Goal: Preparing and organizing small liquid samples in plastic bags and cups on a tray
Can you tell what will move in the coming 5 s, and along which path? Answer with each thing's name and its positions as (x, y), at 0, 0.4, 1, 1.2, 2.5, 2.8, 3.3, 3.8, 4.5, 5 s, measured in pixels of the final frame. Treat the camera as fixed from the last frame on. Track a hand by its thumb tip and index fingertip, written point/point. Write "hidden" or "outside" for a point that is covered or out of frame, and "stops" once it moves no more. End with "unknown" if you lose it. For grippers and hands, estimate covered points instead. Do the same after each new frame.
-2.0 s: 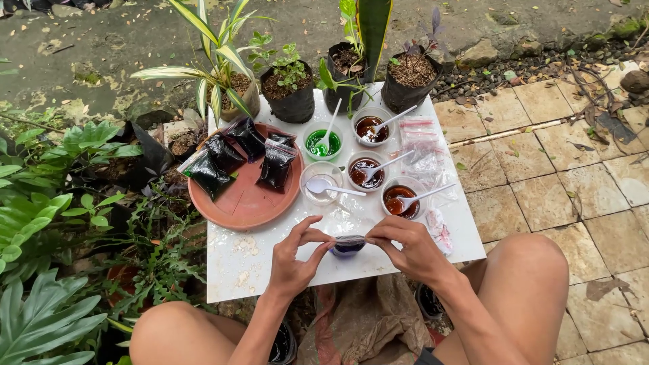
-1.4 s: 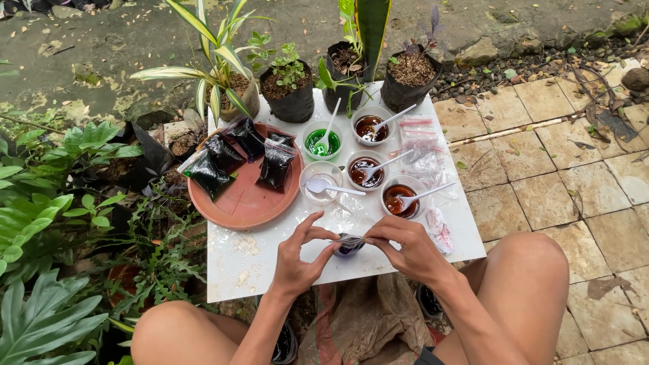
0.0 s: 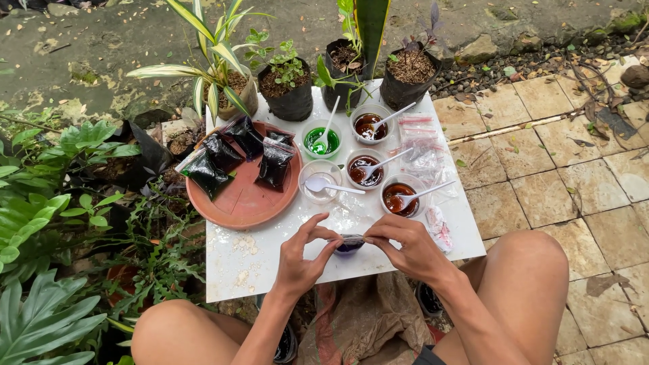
left hand: (338, 241)/(328, 211) (339, 242)/(335, 217) (342, 242)/(333, 211) (342, 242)/(334, 212) (345, 245)/(337, 217) (346, 245)/(337, 217) (347, 246)/(336, 216) (348, 247)/(336, 215) (338, 244)/(330, 216) (348, 249)/(338, 220)
right hand: (368, 236)/(362, 239) (367, 236)/(361, 238) (367, 237)/(360, 238) (367, 237)/(360, 238) (360, 239)/(357, 242) (360, 241)/(356, 242) (357, 242)/(353, 243) (358, 242)/(351, 243) (360, 241)/(357, 242) (355, 247)/(352, 242)

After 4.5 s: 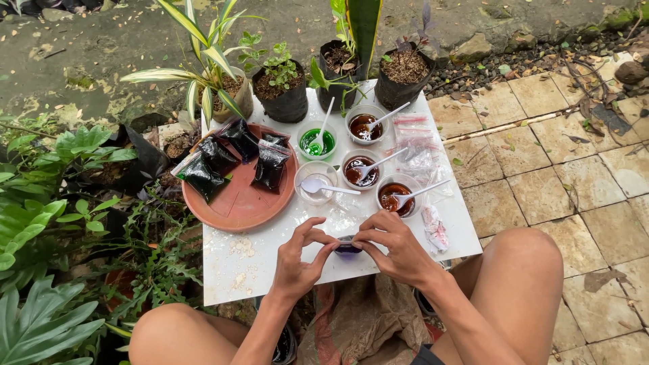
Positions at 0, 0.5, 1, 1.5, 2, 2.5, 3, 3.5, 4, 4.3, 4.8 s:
left hand: (335, 245)/(326, 217) (344, 250)/(333, 221) (343, 249)/(339, 225) (344, 251)/(339, 222) (337, 249)/(335, 241) (332, 250)/(331, 244) (332, 251)/(332, 243) (327, 248)/(328, 241) (328, 248)/(329, 242) (331, 249)/(332, 241) (344, 250)/(342, 230)

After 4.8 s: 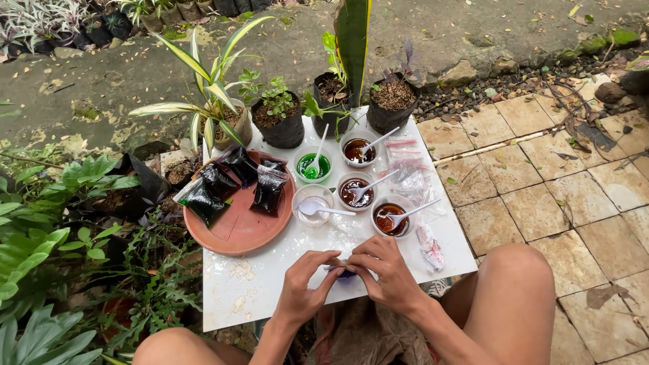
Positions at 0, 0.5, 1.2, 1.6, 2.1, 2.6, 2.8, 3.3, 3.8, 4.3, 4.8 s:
right hand: (348, 267)/(347, 264) (346, 271)/(345, 264) (350, 268)/(350, 264) (354, 268)/(354, 263) (350, 272)/(349, 261) (348, 269)/(347, 265) (352, 269)/(346, 263) (369, 262)/(350, 260) (351, 270)/(346, 262) stops

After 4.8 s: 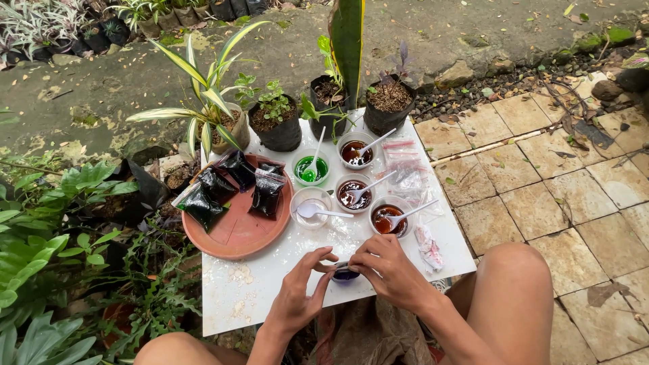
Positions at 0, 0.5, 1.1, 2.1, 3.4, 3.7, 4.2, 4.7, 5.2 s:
small zip bag of dark purple liquid: (345, 273) (343, 271) (333, 270) (231, 203) (237, 177) stops
left hand: (334, 276)/(332, 249) (329, 273)/(326, 251) outside (383, 340)/(387, 314) (383, 318)/(383, 310) (385, 309)/(383, 309) (352, 275)/(345, 286) (333, 262)/(317, 284) (334, 263)/(331, 259)
right hand: (352, 268)/(348, 264) (349, 268)/(349, 263) (337, 266)/(338, 263) (235, 195)/(237, 194) (247, 158)/(249, 145) (312, 135)/(312, 120) (446, 165)/(452, 158) (424, 178)/(427, 172) (398, 197)/(400, 187)

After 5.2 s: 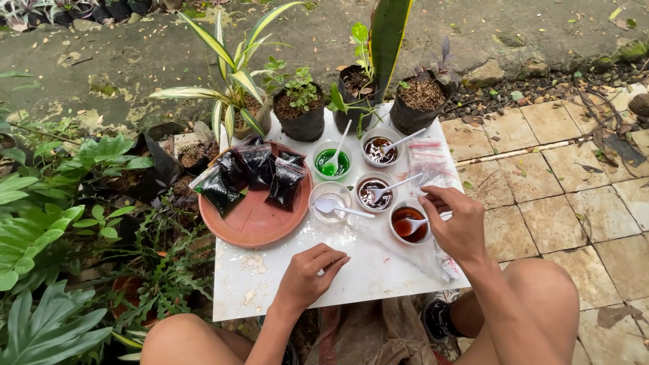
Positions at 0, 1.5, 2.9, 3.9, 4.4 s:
left hand: (346, 262)/(344, 258) (318, 256)/(323, 260) (287, 227)/(274, 252) stops
right hand: (419, 201)/(422, 190) (435, 190)/(451, 181) (320, 173)/(338, 150) (316, 171)/(339, 143) (320, 182)/(341, 147)

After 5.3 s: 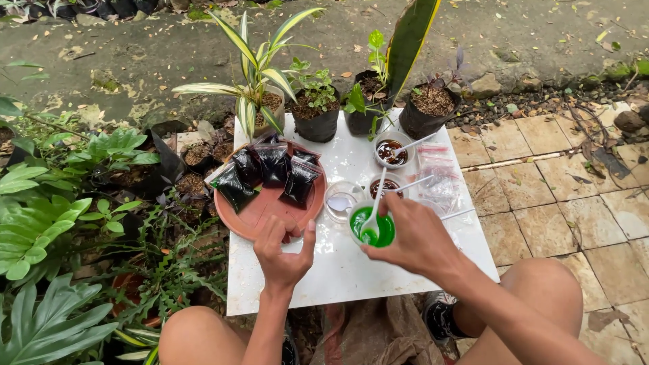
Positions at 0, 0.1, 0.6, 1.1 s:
plastic cup of green liquid with spoon: (371, 227) (376, 241) (365, 261) (360, 254)
right hand: (365, 256)/(382, 220) (368, 266)/(385, 234) (354, 279)/(374, 258) (344, 269)/(371, 248)

